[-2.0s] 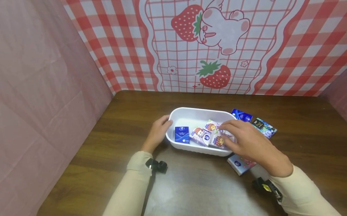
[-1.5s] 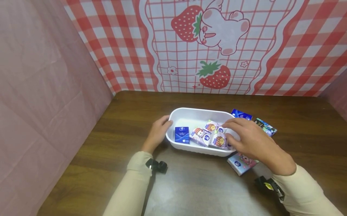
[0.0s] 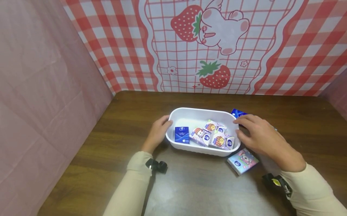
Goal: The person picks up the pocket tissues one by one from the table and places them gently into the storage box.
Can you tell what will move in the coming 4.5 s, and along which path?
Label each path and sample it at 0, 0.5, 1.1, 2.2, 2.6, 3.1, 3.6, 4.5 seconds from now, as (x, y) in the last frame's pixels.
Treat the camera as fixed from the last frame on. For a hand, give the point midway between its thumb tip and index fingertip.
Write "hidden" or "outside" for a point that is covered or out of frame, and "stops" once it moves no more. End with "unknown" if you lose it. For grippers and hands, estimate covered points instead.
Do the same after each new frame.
right hand: (237, 128) (239, 128) (244, 126) (250, 125) (252, 125) (254, 126) (257, 126) (261, 129)

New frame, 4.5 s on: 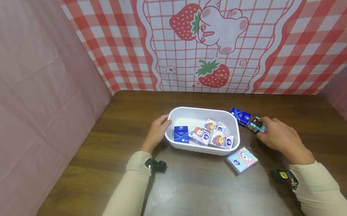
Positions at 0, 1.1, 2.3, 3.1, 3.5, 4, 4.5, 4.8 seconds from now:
black and teal floral tissue pack: (258, 125) (259, 124) (260, 119) (258, 118) (258, 118) (257, 117) stops
right hand: (261, 128) (263, 126) (264, 119) (262, 118) (261, 118) stops

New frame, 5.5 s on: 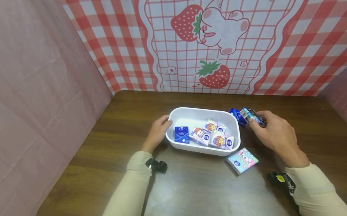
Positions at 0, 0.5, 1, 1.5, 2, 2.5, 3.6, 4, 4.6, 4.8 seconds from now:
black and teal floral tissue pack: (253, 117) (250, 117) (249, 116) (246, 116) (244, 117) (243, 116) (242, 115) (237, 117) (234, 117) (231, 117)
right hand: (256, 117) (255, 116) (254, 116) (251, 117) (248, 117) (247, 117) (247, 117) (241, 119) (237, 119) (235, 119)

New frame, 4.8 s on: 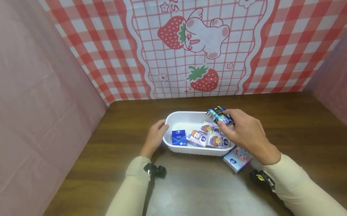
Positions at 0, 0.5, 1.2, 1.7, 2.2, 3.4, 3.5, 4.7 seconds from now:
black and teal floral tissue pack: (220, 116) (213, 119) (203, 120) (201, 122) (198, 124) (198, 130) stops
right hand: (225, 118) (217, 120) (207, 122) (205, 124) (203, 126) stops

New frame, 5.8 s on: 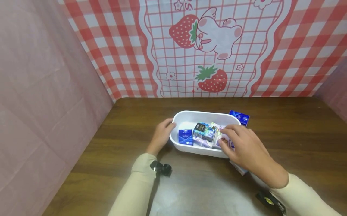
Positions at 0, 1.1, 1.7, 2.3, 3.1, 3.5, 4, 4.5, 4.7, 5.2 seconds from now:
light blue and pink cartoon tissue pack: (241, 169) (241, 169) (241, 169) (241, 169) (241, 169) (241, 169) (242, 160) stops
right hand: (223, 137) (228, 142) (231, 143) (234, 142) (234, 148) (234, 150) (234, 149) (234, 148) (235, 147) (236, 146)

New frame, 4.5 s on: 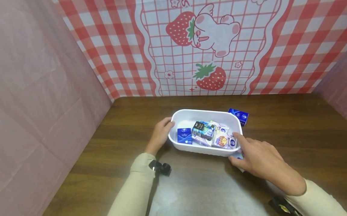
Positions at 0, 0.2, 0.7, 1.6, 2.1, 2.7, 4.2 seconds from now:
light blue and pink cartoon tissue pack: (240, 158) (241, 158) (241, 157) (243, 153) (247, 152) (250, 150) (256, 145)
right hand: (234, 146) (235, 145) (236, 144) (237, 137) (240, 137) (241, 142) (249, 133)

